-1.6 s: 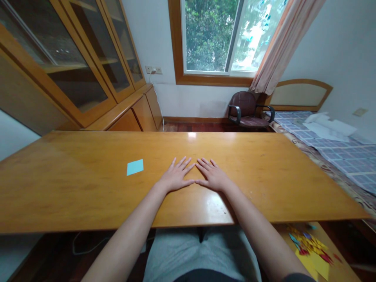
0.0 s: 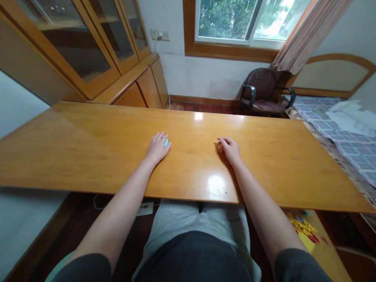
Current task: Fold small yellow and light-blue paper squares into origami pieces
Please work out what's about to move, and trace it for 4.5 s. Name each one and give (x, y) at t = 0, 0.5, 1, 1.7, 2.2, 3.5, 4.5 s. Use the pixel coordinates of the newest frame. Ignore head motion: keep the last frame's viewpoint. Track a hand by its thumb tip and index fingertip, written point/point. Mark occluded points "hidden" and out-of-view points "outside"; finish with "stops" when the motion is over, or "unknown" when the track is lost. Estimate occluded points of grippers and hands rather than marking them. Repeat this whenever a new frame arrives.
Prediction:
light-blue paper square: (162, 142) (199, 137) (200, 136) (199, 138) (199, 139) (198, 138) (199, 135)
left hand: (170, 143)/(167, 137) (194, 134)/(195, 125) (197, 144)/(197, 133) (195, 143)/(196, 135) (195, 144)/(197, 137) (194, 142)/(198, 136) (192, 139)/(195, 137)
right hand: (221, 140)/(217, 140) (207, 140)/(206, 139) (204, 145)/(205, 133) (202, 146)/(203, 134) (202, 145)/(203, 137) (202, 145)/(201, 137) (209, 142)/(204, 139)

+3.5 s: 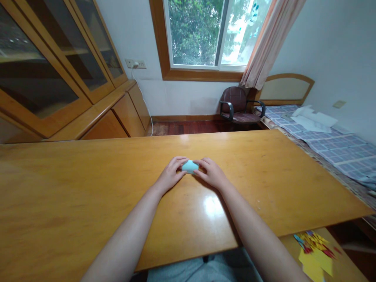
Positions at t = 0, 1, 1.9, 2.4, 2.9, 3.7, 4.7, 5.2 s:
left hand: (185, 170)/(189, 162) (183, 168)/(186, 164) stops
right hand: (195, 172)/(193, 163) (202, 168)/(196, 165) (200, 169)/(196, 164) (200, 167)/(197, 165) (196, 171)/(195, 164) (192, 162)/(196, 156) (187, 170)/(189, 159) (187, 170)/(189, 159)

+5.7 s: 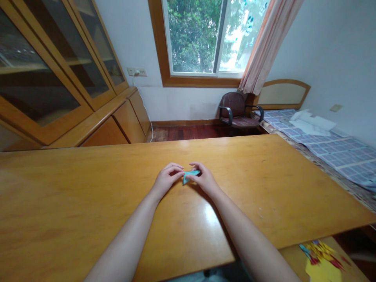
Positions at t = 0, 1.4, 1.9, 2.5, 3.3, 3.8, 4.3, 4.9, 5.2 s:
right hand: (187, 177)/(189, 166) (188, 173)/(189, 175) stops

